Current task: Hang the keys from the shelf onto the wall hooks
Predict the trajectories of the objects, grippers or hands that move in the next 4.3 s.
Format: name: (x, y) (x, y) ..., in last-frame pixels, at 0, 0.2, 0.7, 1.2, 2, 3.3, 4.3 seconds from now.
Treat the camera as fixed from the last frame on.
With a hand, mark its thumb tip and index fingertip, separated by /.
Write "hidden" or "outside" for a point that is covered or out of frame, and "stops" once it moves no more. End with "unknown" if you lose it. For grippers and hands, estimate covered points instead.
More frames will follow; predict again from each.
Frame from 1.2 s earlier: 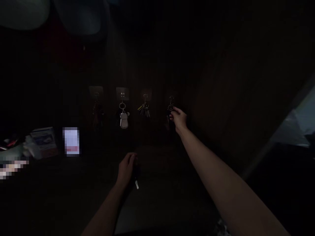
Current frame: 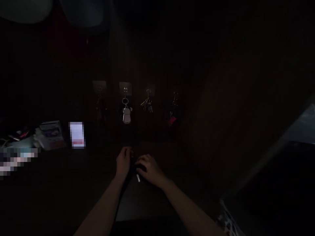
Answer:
key with blue fob: (137, 173) (137, 169) (148, 165) (146, 154) (145, 155) (171, 132) (176, 108)
left hand: (129, 149)/(132, 149) (129, 149)/(132, 149) (132, 150)/(135, 150) (143, 154)/(148, 152) (147, 157)/(146, 154) (143, 153)/(142, 151) (144, 153)/(142, 152)
right hand: (137, 170)/(134, 166) (135, 176)/(134, 168) (146, 164)/(145, 163) (149, 153)/(149, 154) (150, 151)/(150, 152) (174, 124)/(173, 126) (177, 100)/(177, 102)

